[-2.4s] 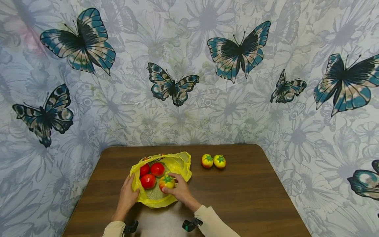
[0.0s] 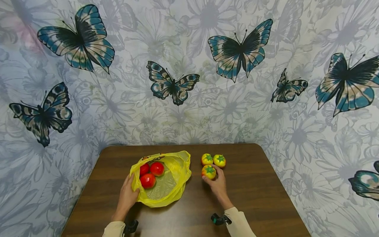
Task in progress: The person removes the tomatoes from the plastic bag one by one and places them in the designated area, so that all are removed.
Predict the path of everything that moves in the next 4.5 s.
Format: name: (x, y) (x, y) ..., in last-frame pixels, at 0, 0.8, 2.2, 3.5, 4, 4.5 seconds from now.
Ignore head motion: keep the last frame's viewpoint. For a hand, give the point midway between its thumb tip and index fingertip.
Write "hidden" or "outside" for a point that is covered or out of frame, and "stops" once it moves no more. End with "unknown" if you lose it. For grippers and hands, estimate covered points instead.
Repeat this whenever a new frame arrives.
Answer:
red and yellow tomato: (208, 172) (221, 172) (235, 170) (233, 164) stops
right hand: (207, 172) (220, 171) (234, 169) (233, 164) (235, 163) (232, 157)

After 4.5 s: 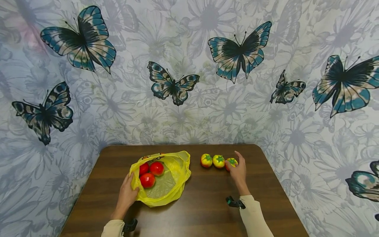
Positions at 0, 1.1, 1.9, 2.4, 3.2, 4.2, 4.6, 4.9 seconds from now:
right hand: (231, 157) (204, 158) (187, 166) (176, 171) (164, 172) (158, 169) stops

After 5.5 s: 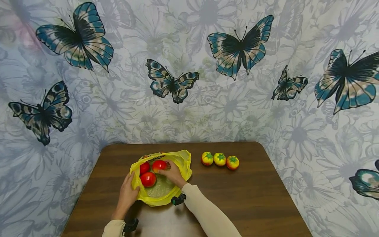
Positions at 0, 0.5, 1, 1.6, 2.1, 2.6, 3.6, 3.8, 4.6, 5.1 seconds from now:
red and yellow tomato: (160, 167) (162, 168) (165, 169) (169, 168) (173, 169) (178, 168) (192, 171) (195, 172) (201, 172) (203, 172)
right hand: (160, 167) (163, 168) (165, 167) (169, 166) (173, 167) (178, 167) (193, 170) (195, 171) (200, 170) (203, 171)

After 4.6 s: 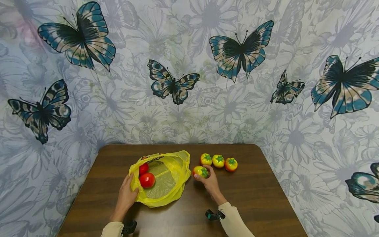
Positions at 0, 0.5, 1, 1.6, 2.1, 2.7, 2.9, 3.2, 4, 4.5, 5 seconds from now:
right hand: (199, 171) (202, 172) (201, 172) (202, 171) (200, 170) (200, 171) (201, 171) (203, 170) (202, 163) (194, 162) (181, 165)

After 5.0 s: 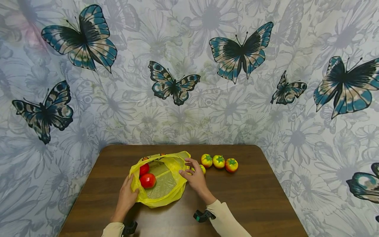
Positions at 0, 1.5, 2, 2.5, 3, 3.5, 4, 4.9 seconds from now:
right hand: (182, 166) (155, 176) (151, 179) (150, 181) (149, 182) (149, 182) (150, 179) (151, 179)

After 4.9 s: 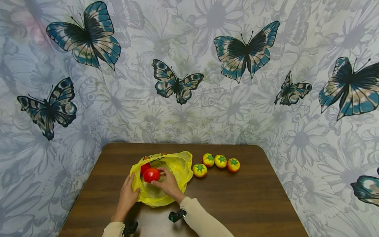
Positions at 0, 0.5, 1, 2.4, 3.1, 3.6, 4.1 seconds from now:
red and yellow tomato: (152, 176) (154, 173) (157, 172) (167, 173) (172, 172) (176, 170) (180, 170)
right hand: (153, 177) (156, 175) (160, 173) (169, 173) (174, 172) (178, 170) (182, 169)

